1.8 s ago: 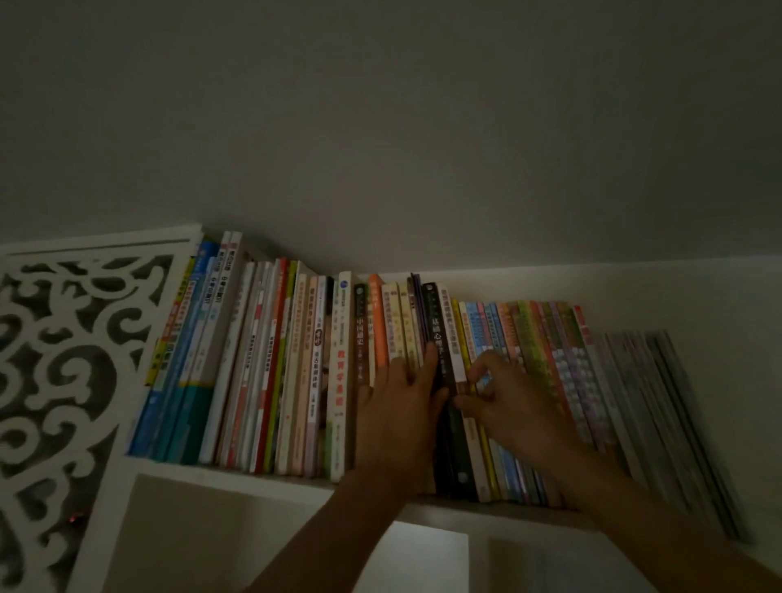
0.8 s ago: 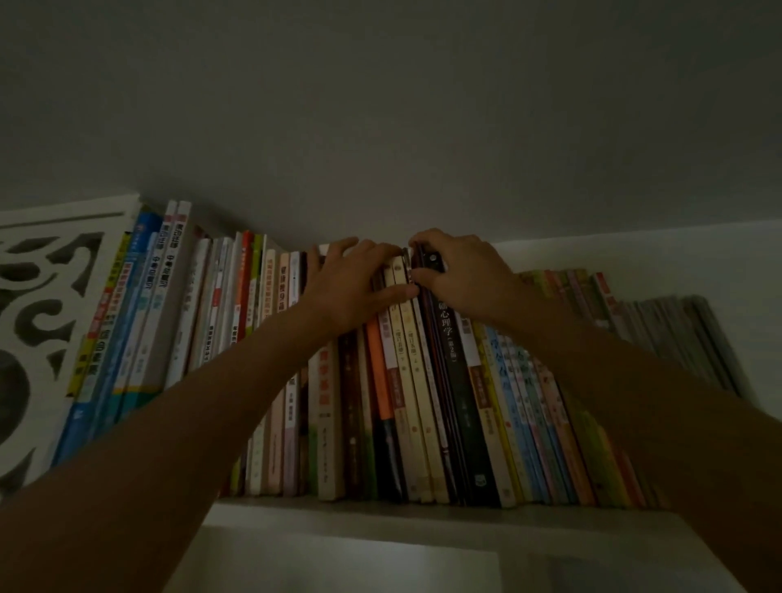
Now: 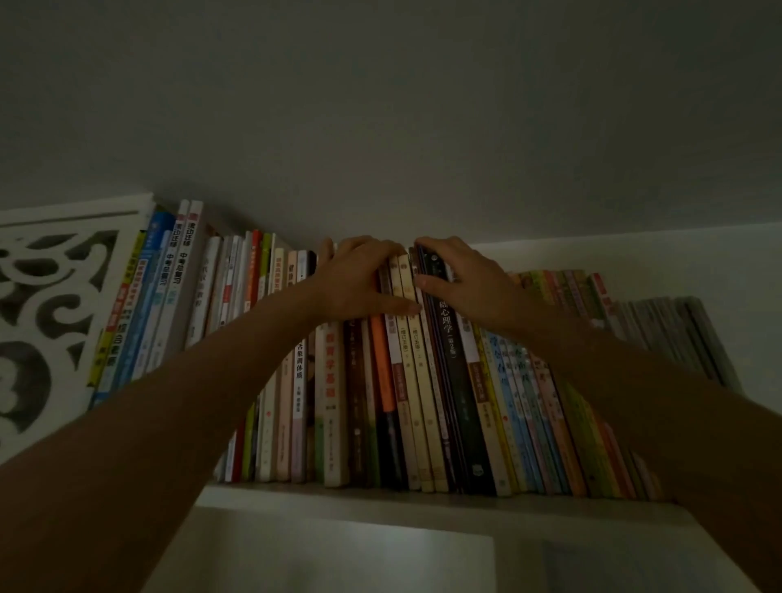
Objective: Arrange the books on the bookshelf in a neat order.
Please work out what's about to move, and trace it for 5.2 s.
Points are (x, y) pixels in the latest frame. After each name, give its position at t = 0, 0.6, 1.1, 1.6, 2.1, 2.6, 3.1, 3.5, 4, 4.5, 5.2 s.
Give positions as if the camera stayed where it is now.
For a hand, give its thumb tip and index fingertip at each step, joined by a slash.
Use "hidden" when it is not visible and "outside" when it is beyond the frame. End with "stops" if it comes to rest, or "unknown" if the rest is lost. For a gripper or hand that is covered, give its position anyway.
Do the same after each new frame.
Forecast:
cream textbook with red title, volume one: (424, 372) (415, 360) (437, 361) (444, 360) (464, 355) (517, 299) (442, 309) (463, 308) (470, 316) (552, 329) (629, 332)
cream textbook with red title, volume two: (412, 372) (400, 360) (409, 360) (402, 355) (387, 343) (439, 283) (350, 293) (377, 288) (378, 302) (464, 308) (517, 296)
left hand: (420, 303)/(406, 248) (423, 324)/(373, 277) (416, 311)/(388, 275) (418, 340)/(373, 276) (400, 314)/(356, 238) (416, 262)/(387, 204) (365, 275)/(336, 211) (397, 264)/(356, 206) (397, 268)/(355, 212) (447, 269)/(402, 212) (452, 285)/(391, 134)
right hand: (411, 271)/(413, 230) (496, 280)/(498, 252) (491, 343)/(497, 288) (446, 351)/(493, 283) (457, 344)/(444, 289) (469, 349)/(444, 314) (472, 347)/(451, 321) (458, 364)/(449, 316) (469, 365)/(457, 319) (483, 365)/(471, 316) (486, 361)/(481, 315)

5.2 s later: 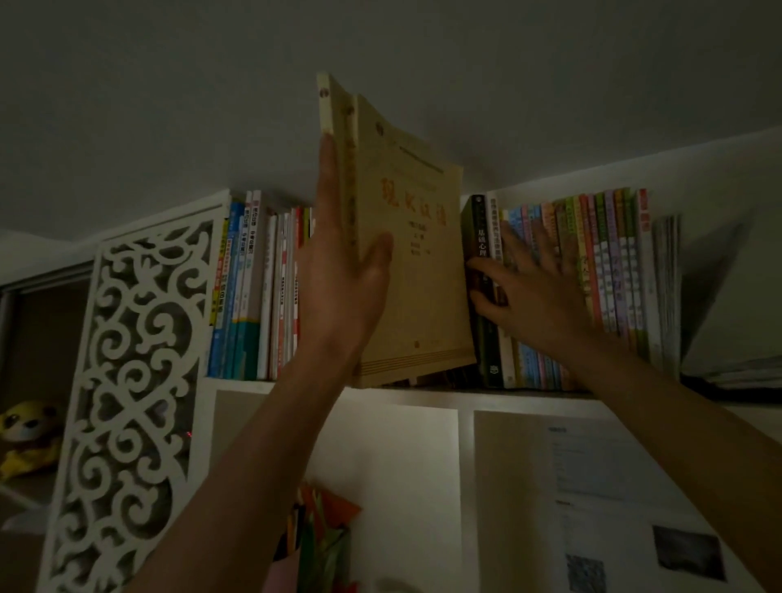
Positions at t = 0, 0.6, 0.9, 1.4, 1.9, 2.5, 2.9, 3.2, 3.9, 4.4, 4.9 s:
cream textbook with red title, volume one: (408, 245) (412, 209) (419, 260) (429, 281) (425, 286) (415, 288) (435, 292) (448, 289) (476, 289) (458, 288) (435, 286)
cream textbook with red title, volume two: (342, 232) (355, 197) (367, 252) (401, 263) (393, 274) (380, 275) (377, 272) (375, 269) (379, 249) (373, 252) (351, 250)
left hand: (389, 231)/(326, 139) (396, 205)/(326, 116) (400, 250)/(339, 180) (418, 261)/(366, 186) (426, 266)/(361, 210) (392, 275)/(344, 230) unknown
right hand: (467, 290)/(469, 254) (472, 293)/(471, 253) (471, 290)/(468, 257) (472, 290)/(469, 257) (469, 289)/(467, 256) (415, 312)/(424, 261) (436, 309)/(455, 237) (446, 305)/(472, 232) (443, 305)/(481, 231) (449, 336)/(450, 293) (413, 361)/(434, 291)

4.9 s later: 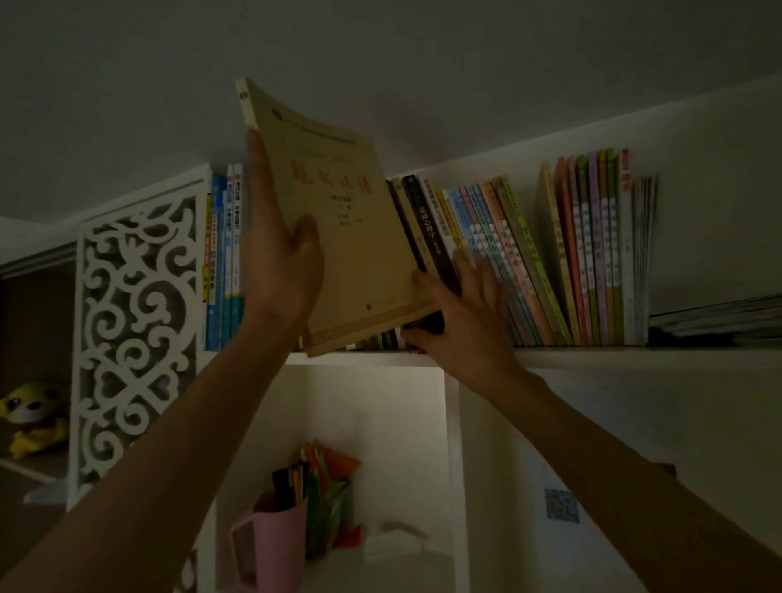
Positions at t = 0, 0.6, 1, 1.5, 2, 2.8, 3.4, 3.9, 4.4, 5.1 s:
cream textbook with red title, volume one: (413, 251) (413, 251) (413, 251) (456, 256) (456, 256) (428, 270) stops
cream textbook with red title, volume two: (336, 224) (261, 222) (360, 192) (375, 227) (417, 261) (400, 264) stops
orange and white textbook: hidden hidden hidden hidden hidden (392, 268) (392, 268) (392, 268) (380, 268) (351, 259)
left hand: (303, 215)/(244, 130) (225, 212)/(131, 109) (322, 184)/(245, 82) (345, 219)/(300, 135) (427, 245)/(391, 209) (408, 241)/(385, 202) (355, 238)/(353, 207) (345, 202)/(350, 181) (359, 166)/(363, 159) (353, 241)/(347, 226)
right hand: (401, 326)/(419, 258) (410, 283)/(448, 219) (418, 279)/(453, 203) (440, 273)/(468, 200) (439, 271)/(470, 196) (437, 273)/(469, 205) (392, 209)/(398, 173) (388, 187)/(387, 170) (391, 187)/(378, 163) (389, 211)/(424, 143)

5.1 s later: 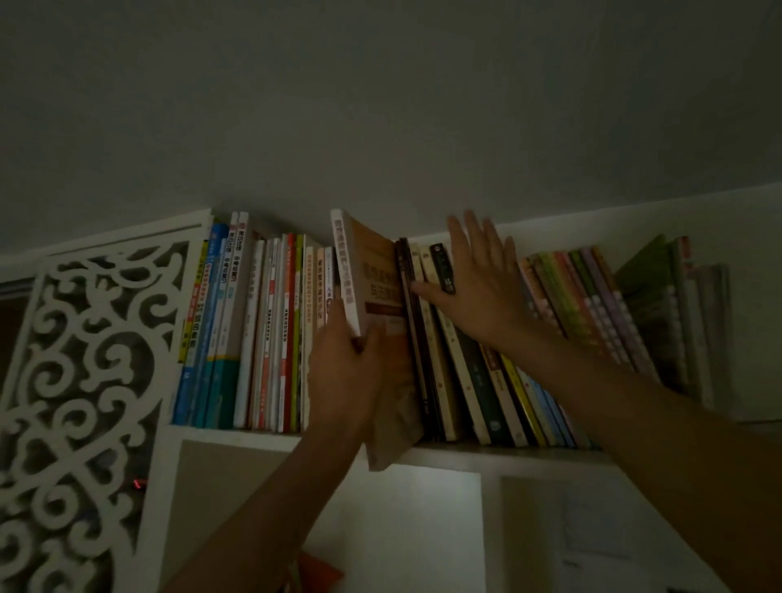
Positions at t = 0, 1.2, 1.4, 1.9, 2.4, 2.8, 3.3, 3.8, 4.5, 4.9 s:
cream textbook with red title, volume one: (456, 346) (473, 337) (481, 335) (487, 338) (449, 344) stops
orange and white textbook: (379, 333) (430, 331) (439, 324) (440, 330) (434, 340) stops
left hand: (380, 311)/(377, 294) (403, 345)/(417, 305) (432, 338)/(419, 298) (460, 326)/(418, 295) (444, 352)/(424, 293) (503, 342)/(471, 297) outside outside outside outside
right hand: (415, 278)/(456, 211) (459, 344)/(497, 272) (464, 340)/(478, 276) (467, 338)/(485, 271) (462, 384)/(461, 302) (558, 343)/(545, 300) outside outside outside outside

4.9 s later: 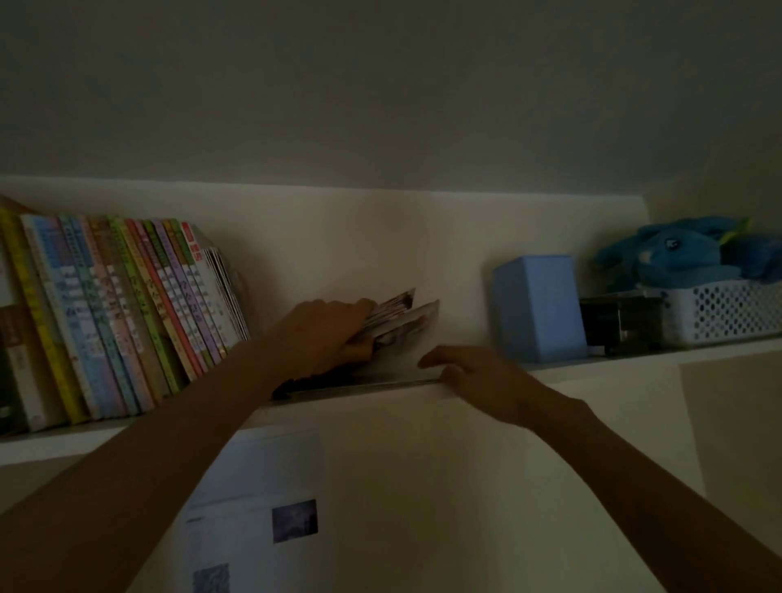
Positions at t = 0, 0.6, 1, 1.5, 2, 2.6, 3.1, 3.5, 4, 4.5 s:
bunch of thin gray magazines: (367, 342) (369, 340) (363, 326) (284, 327) (289, 330) (285, 326) (283, 300) stops
left hand: (377, 336)/(381, 303) (378, 330)/(392, 280) (382, 334)/(368, 300) (270, 336)/(227, 286) (266, 343)/(220, 272) (108, 352)/(108, 316) (42, 378)/(48, 320) (34, 365)/(54, 337) (44, 340)/(46, 281) (34, 358)/outside
right hand: (435, 365)/(418, 365) (416, 361)/(407, 349) (417, 315)/(416, 331) (269, 281)/(263, 299) (261, 357)/(289, 290) (211, 286)/(249, 232) (185, 271)/(213, 248) (165, 268)/(181, 207) (134, 228)/(168, 220) (14, 244)/(25, 215)

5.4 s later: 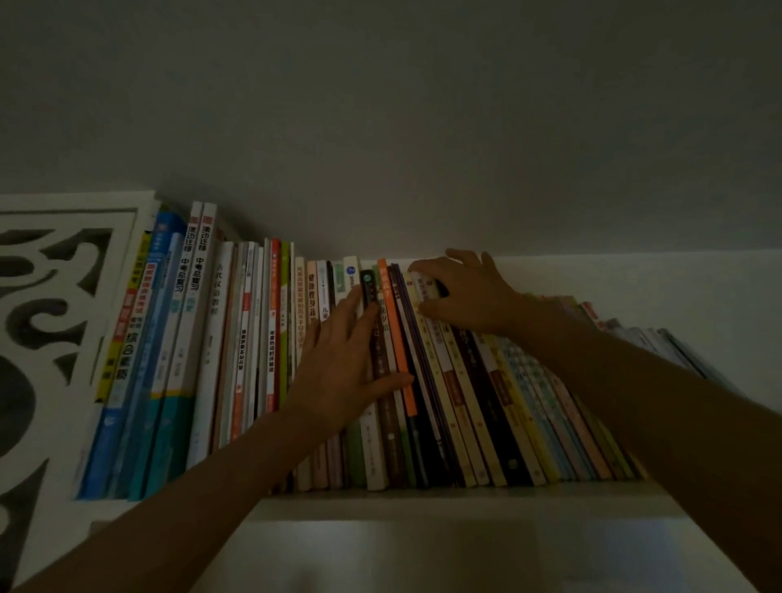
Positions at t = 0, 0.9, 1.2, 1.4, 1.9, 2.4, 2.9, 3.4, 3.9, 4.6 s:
olive-yellow book with dark brown spine: (382, 377) (382, 377) (382, 377) (382, 377) (382, 377) (383, 381) (376, 371) (375, 369) (369, 371) (374, 343)
left hand: (415, 371)/(377, 285) (429, 383)/(404, 305) (427, 381)/(382, 297) (425, 381)/(374, 299) (422, 382)/(381, 299) (372, 281)/(372, 256) (385, 322)/(367, 302) (403, 338)/(373, 294) (392, 341)/(343, 288) (373, 310)/(348, 249)
right hand: (419, 302)/(407, 258) (407, 285)/(401, 255) (386, 287)/(383, 250) (385, 288)/(381, 267) (378, 288)/(373, 263) (404, 274)/(387, 258) (404, 298)/(412, 251) (432, 364)/(469, 302) (425, 362)/(469, 302) (434, 368)/(447, 299)

